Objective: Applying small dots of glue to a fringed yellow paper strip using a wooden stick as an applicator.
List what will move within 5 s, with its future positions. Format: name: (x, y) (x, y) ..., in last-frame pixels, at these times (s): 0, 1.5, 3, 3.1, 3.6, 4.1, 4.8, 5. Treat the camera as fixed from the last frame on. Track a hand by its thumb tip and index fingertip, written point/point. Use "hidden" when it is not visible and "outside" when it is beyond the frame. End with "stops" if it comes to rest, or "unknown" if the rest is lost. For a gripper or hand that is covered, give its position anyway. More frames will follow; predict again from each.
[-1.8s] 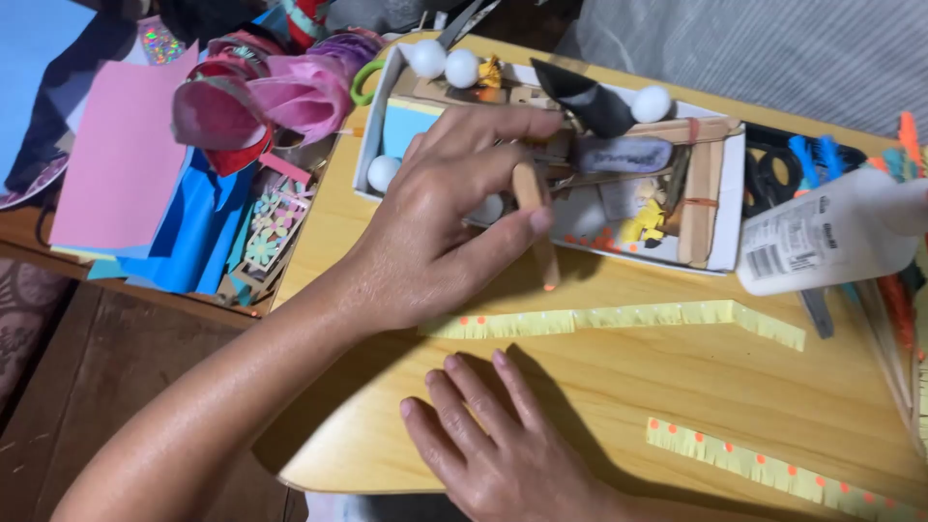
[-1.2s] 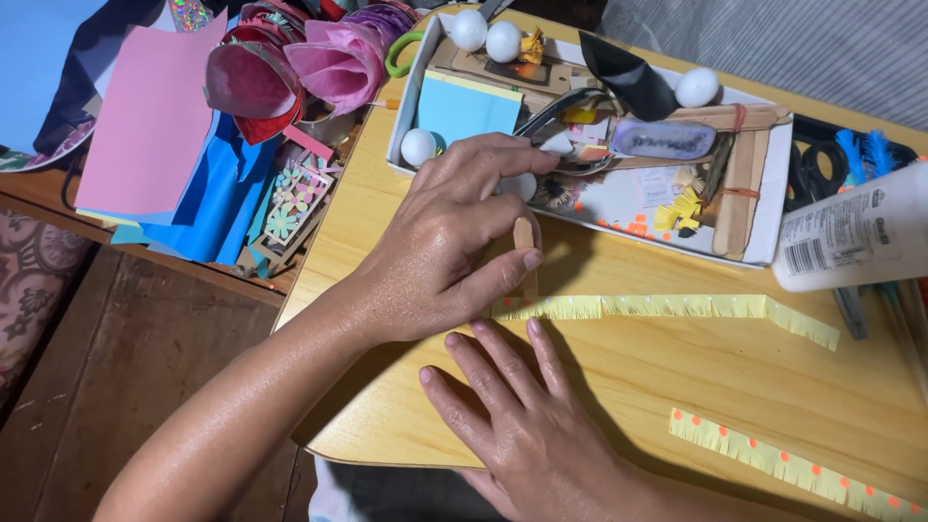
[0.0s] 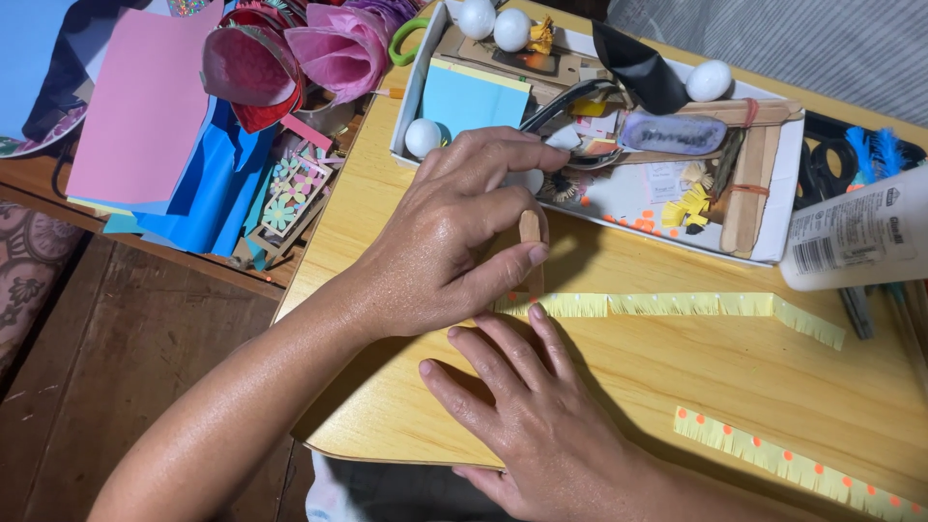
wooden popsicle stick: (532, 254) (534, 255) (618, 120) (652, 110) (662, 157) (663, 165) (577, 244) (570, 250)
left hand: (541, 245)/(531, 248) (547, 247)/(530, 251) (630, 91)/(620, 88) (664, 79)/(647, 92) (674, 149)/(660, 151) (675, 161)/(668, 162) (588, 251)/(590, 256) (587, 256)/(581, 273)
right hand: (461, 474)/(428, 365) (459, 472)/(428, 368) (460, 442)/(427, 399) (445, 442)/(428, 400) (447, 429)/(428, 390) (448, 428)/(428, 393) (463, 463)/(429, 382) (459, 463)/(431, 376)

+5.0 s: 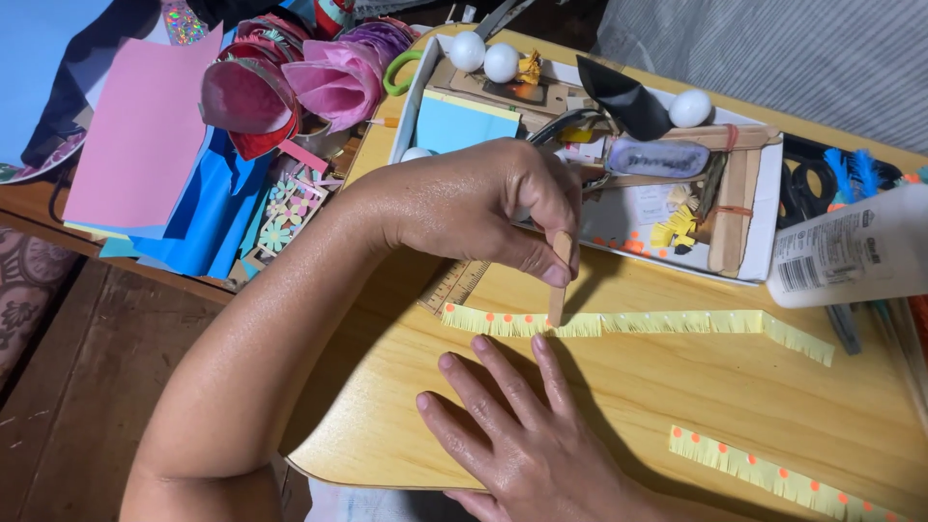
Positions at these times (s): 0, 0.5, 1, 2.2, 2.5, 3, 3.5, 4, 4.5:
wooden popsicle stick: (558, 278) (559, 274) (558, 260) (560, 274) (563, 265) (586, 145) (589, 169) (636, 192) (635, 186)
left hand: (574, 285)/(570, 301) (573, 281)/(566, 290) (571, 263)/(568, 269) (575, 278)/(568, 286) (579, 268)/(570, 281) (598, 137)/(581, 141) (607, 164)/(598, 186) (643, 195)/(649, 189) (636, 186)/(643, 184)
right hand: (456, 487)/(426, 401) (454, 491)/(422, 400) (453, 489)/(424, 399) (452, 494)/(426, 378) (453, 493)/(427, 377) (465, 416)/(434, 376) (434, 403)/(434, 369) (439, 406)/(434, 367) (440, 411)/(435, 368)

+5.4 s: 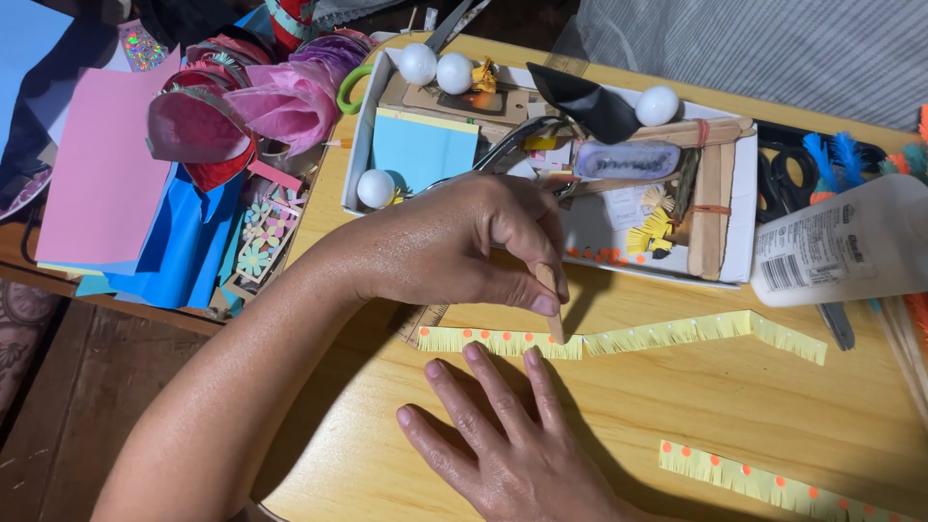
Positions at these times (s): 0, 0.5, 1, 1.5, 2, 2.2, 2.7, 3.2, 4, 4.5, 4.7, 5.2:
wooden popsicle stick: (551, 303) (547, 299) (550, 301) (552, 275) (569, 235) (578, 279) (570, 221) (546, 174) (604, 214) (615, 212) (615, 222) (605, 219)
left hand: (565, 310)/(572, 323) (556, 302)/(567, 308) (563, 307)/(566, 316) (565, 280)/(568, 283) (579, 231)/(578, 236) (595, 287)/(602, 290) (584, 216)/(575, 230) (563, 164)/(548, 160) (620, 225)/(625, 217) (616, 219)/(627, 204) (613, 222)/(624, 213) (610, 223)/(618, 214)
right hand: (442, 449)/(406, 409) (444, 450)/(406, 409) (445, 452)/(407, 411) outside/(410, 414) outside/(544, 389) (565, 485)/(656, 362) (544, 481)/(603, 368) (552, 479)/(601, 360) (607, 388)/(601, 360) (612, 386)/(602, 360) (616, 398)/(602, 356) (554, 478)/(600, 362)

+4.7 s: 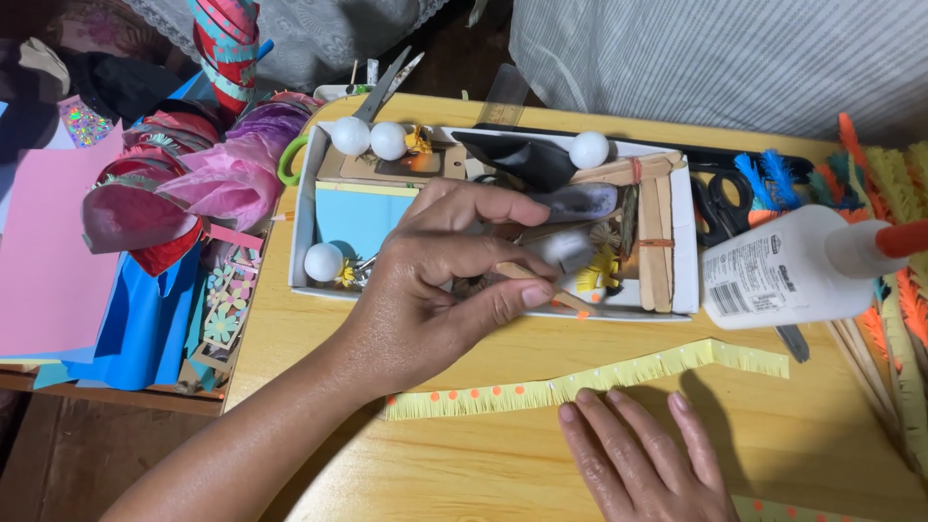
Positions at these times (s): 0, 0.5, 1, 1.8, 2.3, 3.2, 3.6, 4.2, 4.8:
wooden popsicle stick: (547, 289) (538, 285) (541, 364) (541, 363) (541, 364) (538, 341) (544, 309) (553, 345) (563, 373)
left hand: (543, 291)/(556, 277) (541, 291)/(550, 278) (551, 376)/(553, 363) (550, 377)/(553, 369) (552, 380)/(546, 369) (542, 348)/(547, 339) (556, 316)/(563, 312) (577, 357)/(576, 342) (581, 398)/(573, 380)
right hand: (585, 444)/(567, 402) outside/(566, 408) outside/(568, 411) outside/(562, 405) stops

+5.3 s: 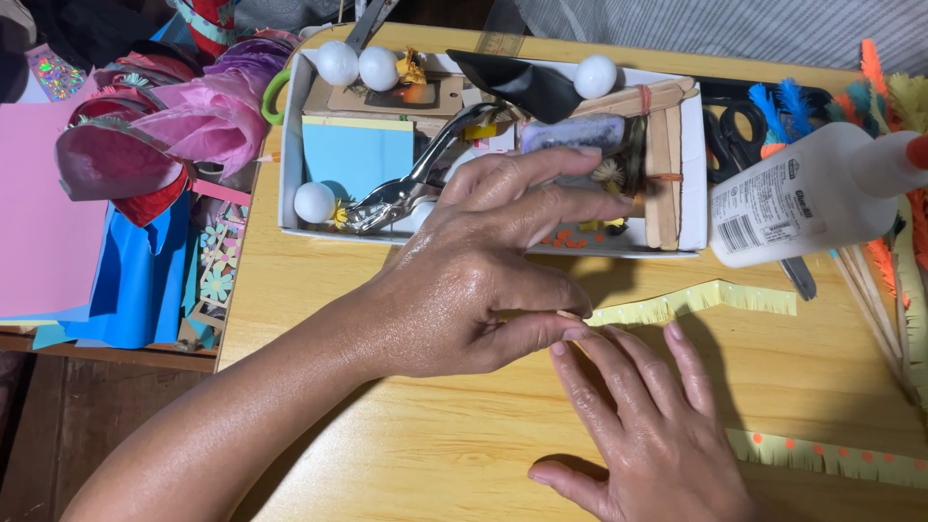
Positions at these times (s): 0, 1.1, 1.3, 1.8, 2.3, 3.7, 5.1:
wooden popsicle stick: (571, 316) (542, 275) (550, 297) (550, 295) (524, 175) (537, 187) (604, 290)
left hand: (586, 334)/(554, 323) (562, 278)/(555, 273) (572, 305)/(563, 310) (572, 305)/(559, 300) (524, 171)/(533, 170) (529, 170)/(534, 188) (607, 289)/(619, 290)
right hand: (521, 469)/(560, 345) (524, 464)/(562, 364) (523, 463)/(551, 367) (525, 461)/(550, 365) (526, 465)/(547, 367) (566, 399)/(619, 274) (540, 451)/(603, 349)

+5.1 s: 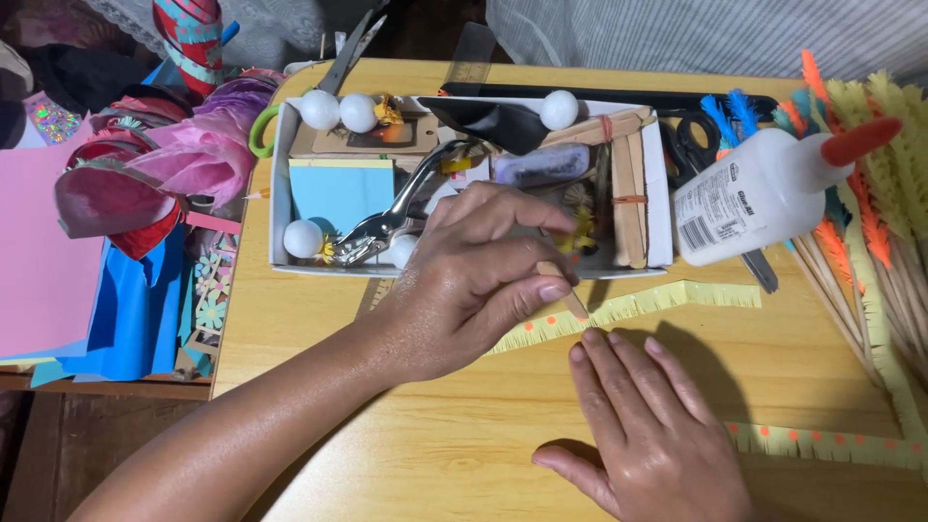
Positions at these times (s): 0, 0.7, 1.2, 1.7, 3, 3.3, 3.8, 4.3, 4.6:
wooden popsicle stick: (563, 290) (563, 289) (564, 292) (547, 263) (525, 229) (522, 224) (577, 285) (579, 292) (579, 292)
left hand: (562, 289)/(578, 290) (559, 286)/(561, 289) (563, 291)/(564, 290) (541, 255)/(558, 255) (520, 222)/(526, 226) (512, 214)/(529, 218) (565, 287)/(589, 270) (572, 295)/(589, 287) (573, 294)/(586, 291)
right hand: (525, 452)/(578, 349) (526, 451)/(574, 347) (524, 452)/(574, 344) (527, 454)/(575, 345) (566, 390)/(614, 282) (566, 391)/(616, 283) (624, 421)/(621, 304) (601, 447)/(603, 315) (601, 439)/(607, 321)

